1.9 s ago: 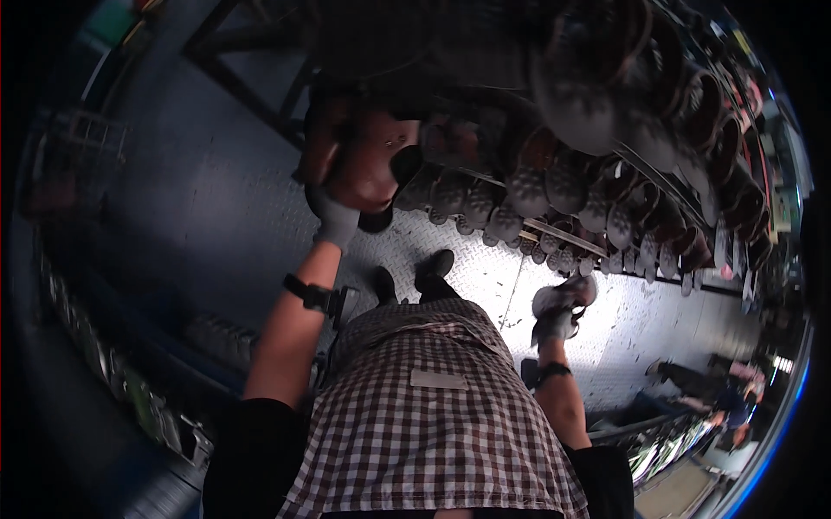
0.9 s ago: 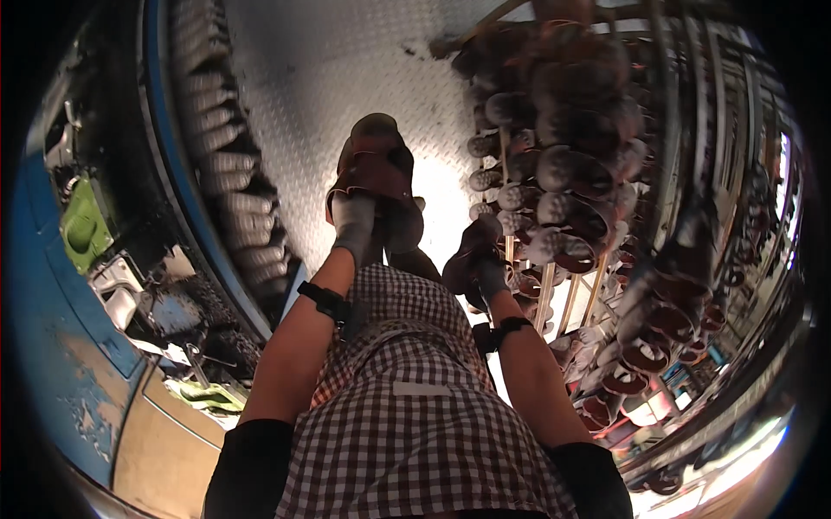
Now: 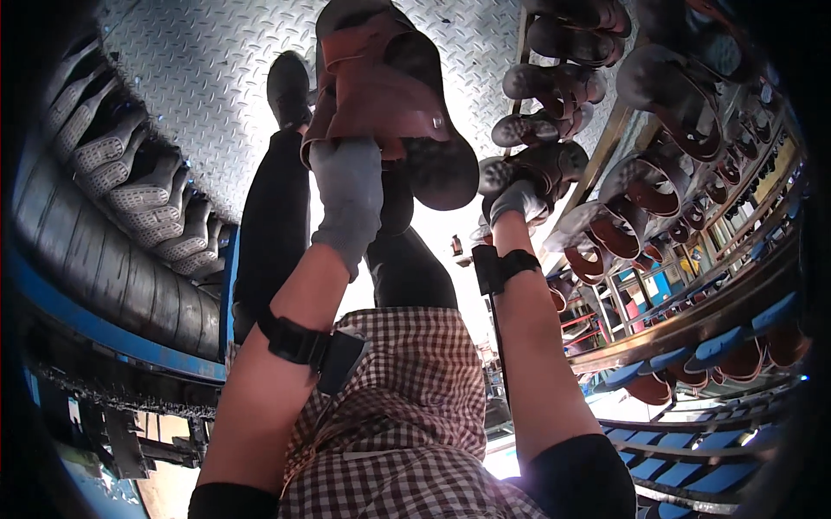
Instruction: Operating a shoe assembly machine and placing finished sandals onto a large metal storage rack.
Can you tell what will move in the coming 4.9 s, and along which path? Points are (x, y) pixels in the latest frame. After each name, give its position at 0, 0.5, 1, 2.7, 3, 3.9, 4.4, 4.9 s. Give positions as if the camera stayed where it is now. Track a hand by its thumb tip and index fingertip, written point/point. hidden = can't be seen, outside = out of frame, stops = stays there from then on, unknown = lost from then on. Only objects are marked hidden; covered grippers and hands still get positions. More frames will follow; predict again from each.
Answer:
brown leather sandals: (387, 101) (391, 96) (414, 106) (572, 107) (551, 108) (555, 72) hidden hidden
brown leather sandals: (535, 173) (522, 141) (528, 155) (539, 161) (539, 161) hidden hidden hidden
left hand: (359, 122)/(350, 104) (358, 122)/(344, 108) (389, 134)/(380, 120) (464, 175)/(467, 145) (471, 171)/(472, 142) (464, 153)/(463, 124) (454, 121)/(447, 93) unknown
right hand: (520, 167)/(505, 164) (492, 155)/(498, 140) (498, 163)/(502, 154) (498, 133)/(507, 136) (515, 107)/(518, 111) (514, 100)/(513, 93) outside outside

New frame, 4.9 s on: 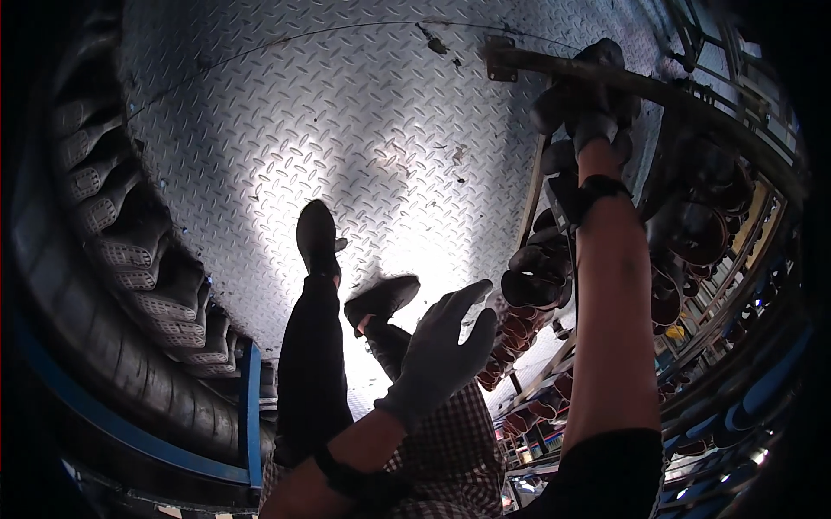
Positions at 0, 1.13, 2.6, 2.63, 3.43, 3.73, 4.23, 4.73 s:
right hand: (582, 87)/(594, 87) (489, 333)/(491, 316) outside outside unknown

